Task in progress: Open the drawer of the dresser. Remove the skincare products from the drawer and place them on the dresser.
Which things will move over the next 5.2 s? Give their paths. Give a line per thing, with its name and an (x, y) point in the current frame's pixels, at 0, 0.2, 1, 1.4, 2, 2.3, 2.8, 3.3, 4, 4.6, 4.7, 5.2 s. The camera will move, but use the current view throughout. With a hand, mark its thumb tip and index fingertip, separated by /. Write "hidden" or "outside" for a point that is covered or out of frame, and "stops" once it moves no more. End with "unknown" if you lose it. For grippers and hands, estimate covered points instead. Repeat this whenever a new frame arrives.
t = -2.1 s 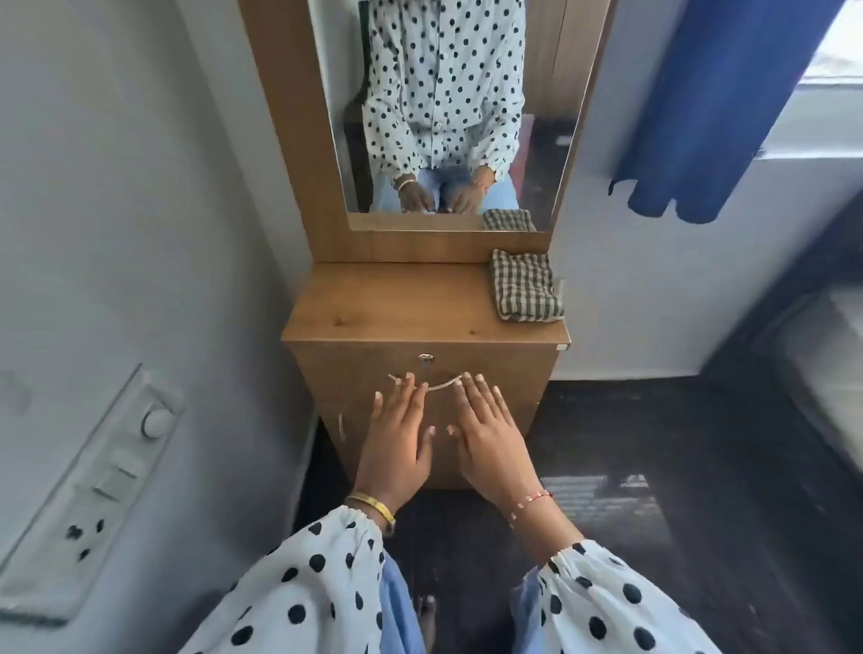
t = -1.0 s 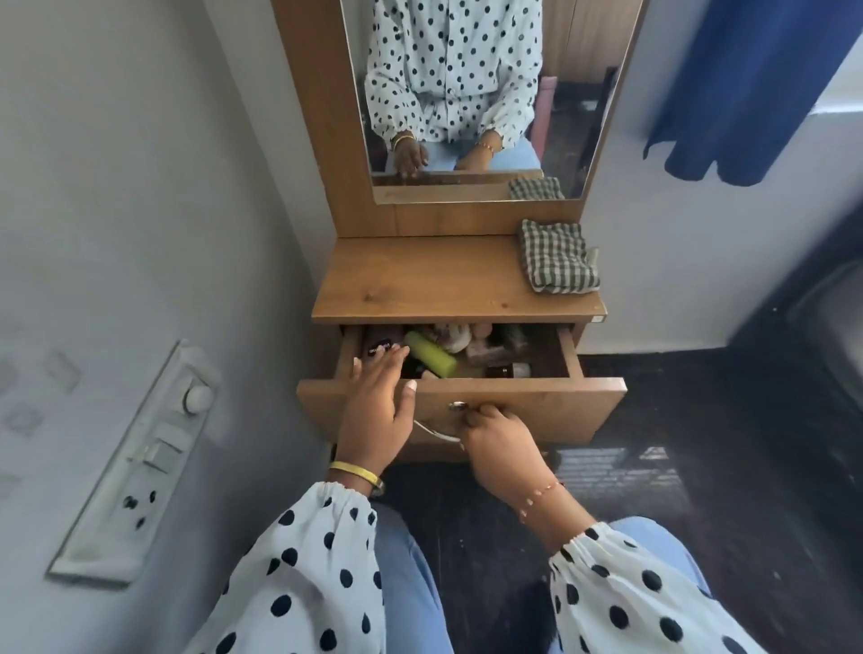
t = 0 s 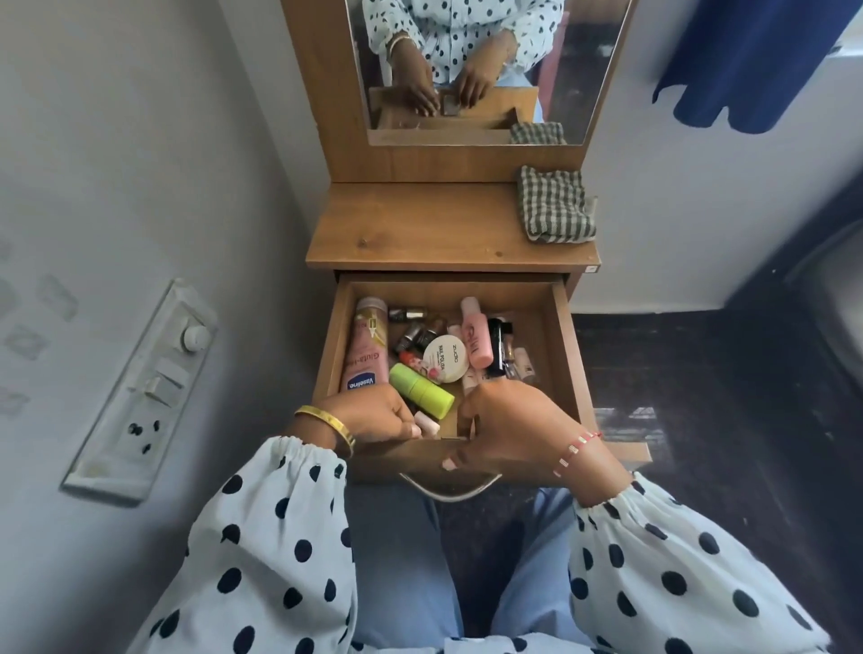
pink Vaseline lotion tube: (367, 348) (367, 348) (365, 338) (375, 347) (395, 349) (397, 348) (376, 324) (352, 247) (347, 219) (337, 218) stops
small pink bottle: (476, 334) (476, 334) (476, 334) (476, 334) (473, 325) (459, 327) (418, 291) (390, 219) (381, 203) stops
left hand: (418, 427)/(417, 440) (419, 427)/(415, 446) (346, 348)/(357, 344) (351, 338)/(342, 325) (384, 332)/(380, 338) (388, 336)/(381, 334) (364, 322)/(350, 305) (337, 235)/(327, 222) (326, 213)/(318, 213) (352, 276)/(351, 254) (374, 303)/(383, 291) (408, 388)/(434, 369)
right hand: (444, 452)/(457, 428) (443, 452)/(459, 430) (375, 376)/(388, 377) (393, 364)/(402, 366) (471, 332)/(480, 334) (460, 344)/(478, 340) (425, 321)/(429, 320) (385, 235)/(393, 240) (381, 217)/(391, 204) (427, 289)/(419, 288) (437, 320)/(431, 320) (440, 356)/(448, 338)

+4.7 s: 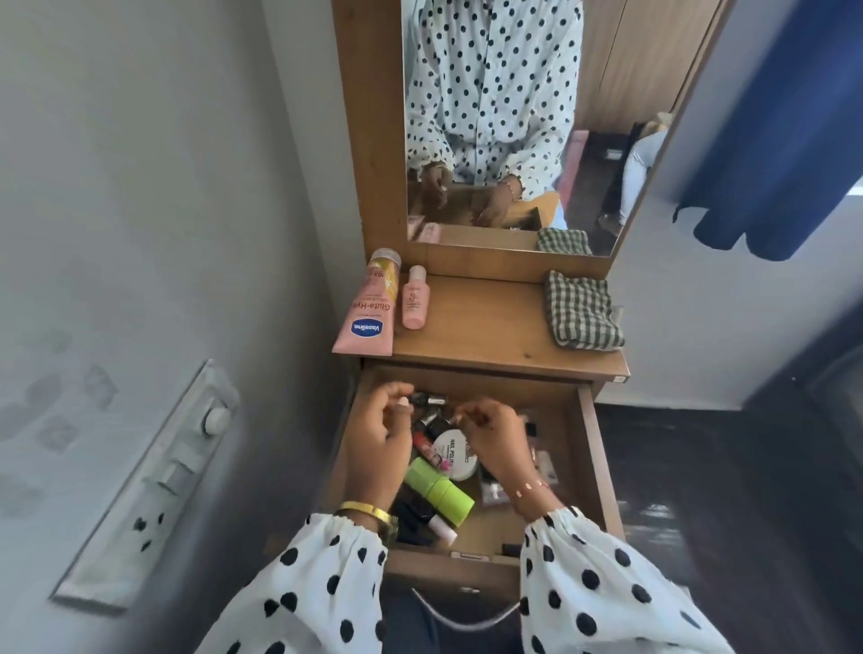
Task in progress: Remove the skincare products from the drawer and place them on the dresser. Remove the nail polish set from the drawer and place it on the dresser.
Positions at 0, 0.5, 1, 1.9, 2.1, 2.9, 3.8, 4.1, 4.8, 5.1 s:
lime green stick container: (440, 492) (445, 498) (447, 496) (441, 415) (433, 357) (458, 278) (446, 268) stops
round white jar: (454, 454) (455, 449) (460, 454) (475, 359) (489, 336) (481, 287) stops
black cosmetic tube: (510, 460) (510, 460) (510, 460) (510, 460) (510, 460) (510, 460) (510, 460) (510, 460) (498, 446) (442, 447)
slim lip gloss with black cap: (531, 440) (531, 440) (531, 440) (531, 440) (531, 440) (531, 440) (531, 440) (531, 440) (514, 452) hidden
left hand: (403, 401)/(414, 390) (426, 490)/(454, 469) (438, 472)/(448, 457) (438, 427)/(433, 388) (437, 367)/(425, 340) (457, 293)/(448, 283) (467, 341)/(478, 322) (481, 430)/(499, 413) (497, 450)/(485, 455) (438, 460)/(430, 444)
right hand: (463, 419)/(456, 417) (462, 455)/(470, 435) (465, 460)/(467, 428) (487, 355)/(498, 347) (497, 331)/(516, 333) (501, 311)/(500, 302) (523, 344)/(519, 339) (540, 422)/(532, 411) (513, 456)/(512, 449) (460, 456)/(459, 451)

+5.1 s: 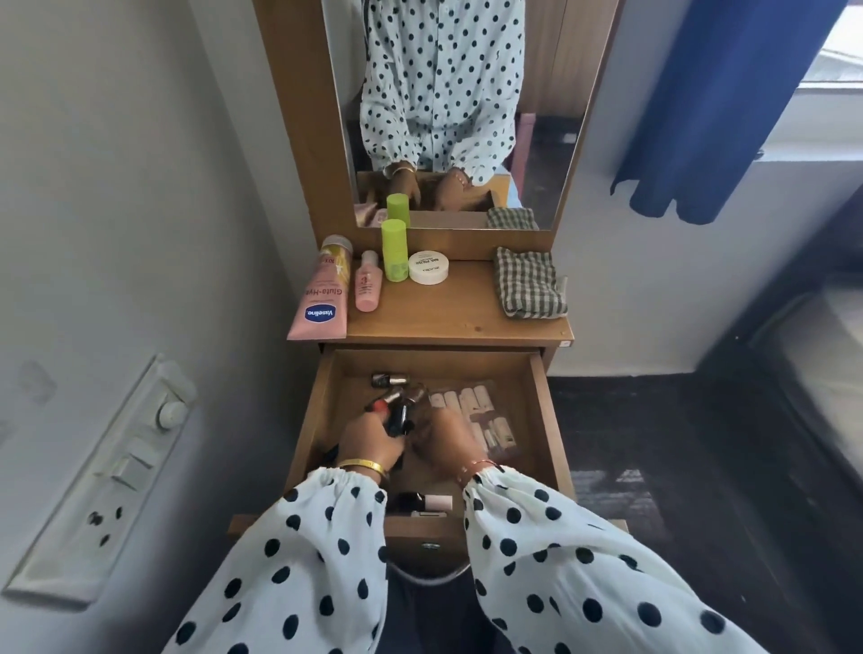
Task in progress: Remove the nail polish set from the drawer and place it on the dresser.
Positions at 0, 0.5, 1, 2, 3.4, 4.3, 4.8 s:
clear box nail polish set: (473, 421) (462, 426) (461, 426) (458, 428) (454, 422) (438, 318) (436, 308)
left hand: (398, 435)/(390, 422) (412, 423)/(411, 412) (439, 433)/(434, 420) (431, 438)/(426, 442) (416, 419)/(419, 426) (422, 347)/(410, 323) (422, 335)/(412, 316)
right hand: (419, 430)/(419, 425) (489, 404)/(488, 392) (480, 430)/(490, 429) (483, 434)/(488, 438) (473, 429)/(479, 429) (460, 312)/(472, 318) (474, 314)/(477, 306)

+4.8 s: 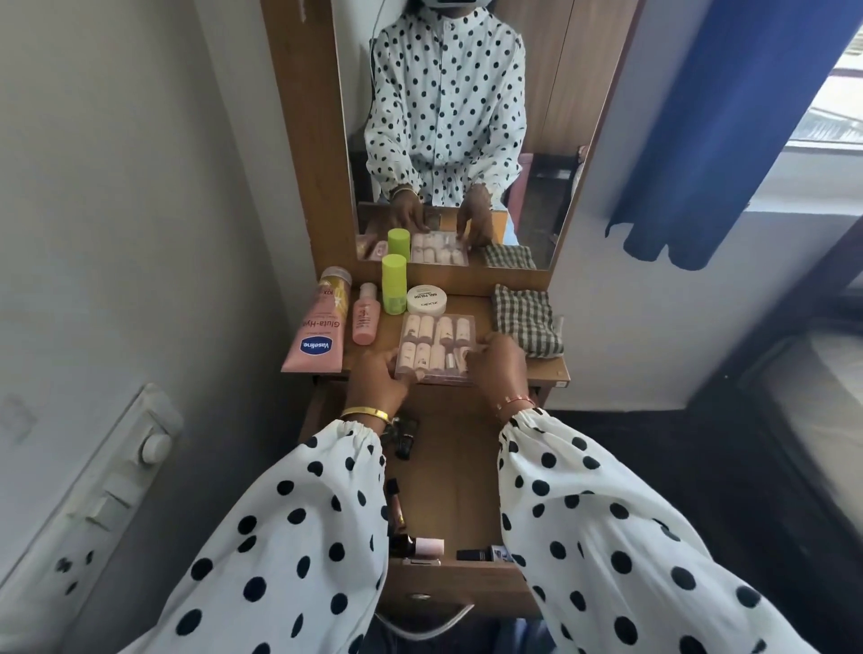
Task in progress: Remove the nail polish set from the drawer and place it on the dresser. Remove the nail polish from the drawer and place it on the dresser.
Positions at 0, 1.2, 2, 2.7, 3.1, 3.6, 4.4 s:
shimmery nail polish with black cap: (406, 440) (400, 448) (340, 423) (347, 431) (344, 417) (367, 321) (387, 321)
metallic nail polish with black cap: (379, 422) (379, 422) (379, 422) (383, 433) (395, 417) (407, 305) (398, 304)
left hand: (420, 373)/(410, 352) (362, 446)/(367, 429) (354, 438)/(343, 419) (359, 430)/(359, 431) (361, 420)/(355, 413) (381, 327)/(371, 310) (370, 307)/(373, 286)
right hand: (473, 352)/(476, 344) (409, 462)/(408, 443) (394, 430)/(389, 426) (393, 444)/(396, 443) (384, 432)/(389, 411) (398, 313)/(401, 306) (408, 307)/(402, 288)

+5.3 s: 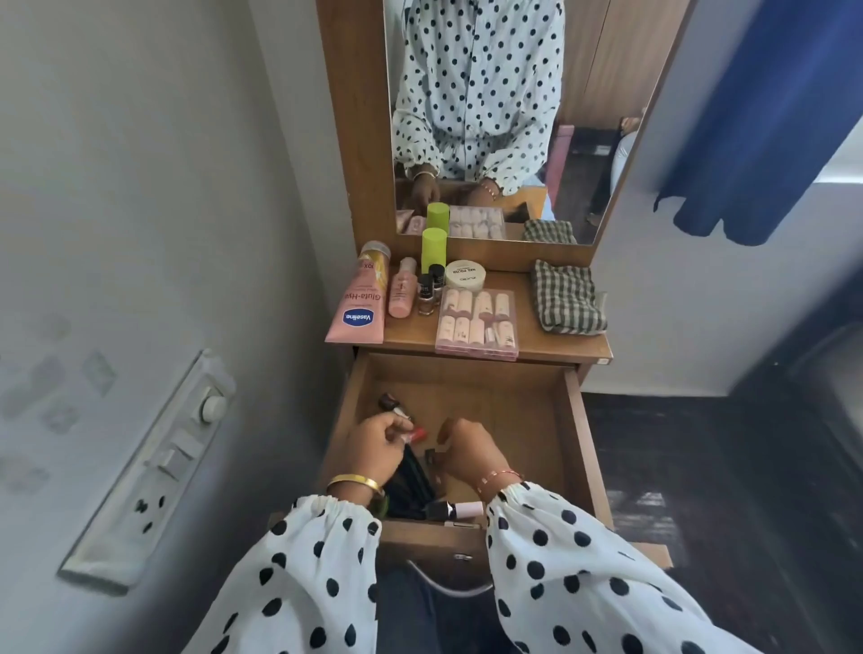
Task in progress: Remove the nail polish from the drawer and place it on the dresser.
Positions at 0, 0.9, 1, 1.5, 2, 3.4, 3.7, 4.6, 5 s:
black cosmetic tube: (415, 476) (425, 483) (427, 483) (434, 460) (429, 387) (510, 272) stops
slim lip gloss with black cap: (434, 469) (447, 481) (448, 481) (460, 482) (448, 389) (525, 278) (527, 278) (525, 284) (524, 286)
left hand: (401, 435)/(416, 430) (413, 453)/(423, 441) (413, 457)/(422, 447) (412, 457)/(423, 434) (429, 381)/(423, 363) (506, 276)/(502, 285) (506, 280)/(505, 272) (478, 327)/(490, 317) (417, 428)/(430, 425)
right hand: (434, 452)/(439, 446) (450, 479)/(461, 477) (453, 478)/(462, 475) (456, 471)/(465, 470) (451, 390)/(446, 388) (532, 275)/(531, 278) (532, 276)/(524, 276) (514, 307)/(502, 303) (464, 436)/(465, 447)

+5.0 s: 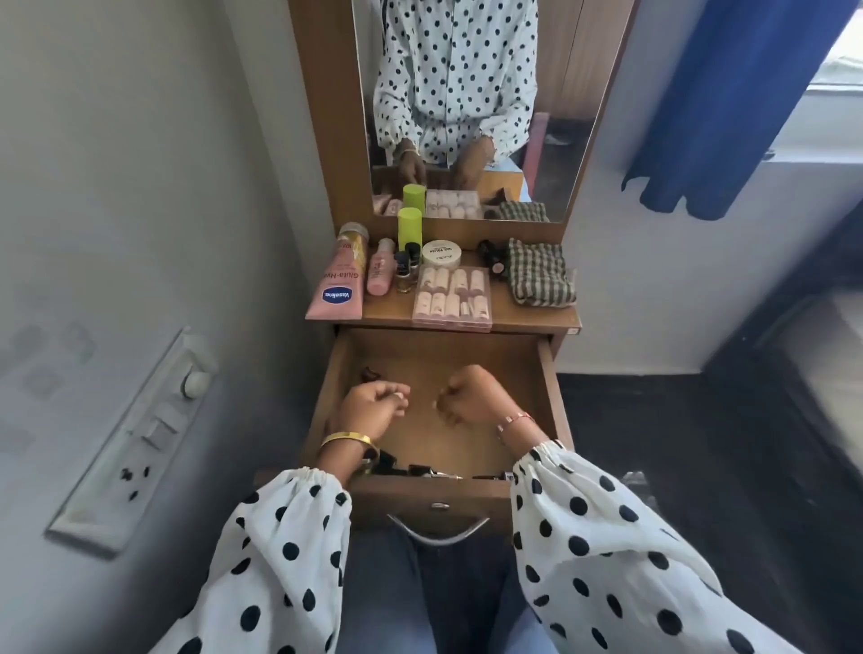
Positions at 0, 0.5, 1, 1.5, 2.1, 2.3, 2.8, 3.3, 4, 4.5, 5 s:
dark nail polish with pink cap: (433, 472) (433, 470) (420, 422) (407, 422) (399, 372) (386, 306) (386, 278) stops
black nail polish with white label: (496, 477) (496, 477) (496, 477) (509, 478) (434, 390) (420, 328) (405, 277) stops
left hand: (397, 399)/(409, 396) (400, 416)/(413, 411) (429, 434)/(433, 420) (417, 433)/(424, 422) (406, 376)/(411, 362) (395, 313)/(393, 296) (389, 275)/(385, 276) (388, 271)/(387, 260) (362, 371)/(374, 363) (339, 374)/(352, 363) (354, 365)/(354, 355)
right hand: (442, 404)/(443, 415) (441, 469)/(451, 475) (444, 406)/(437, 404) (483, 474)/(496, 481) (438, 379)/(427, 372) (422, 313)/(420, 304) (408, 268)/(413, 261) (410, 273)/(410, 260) (397, 371)/(389, 371) (385, 394)/(385, 386) (379, 380)/(367, 380)

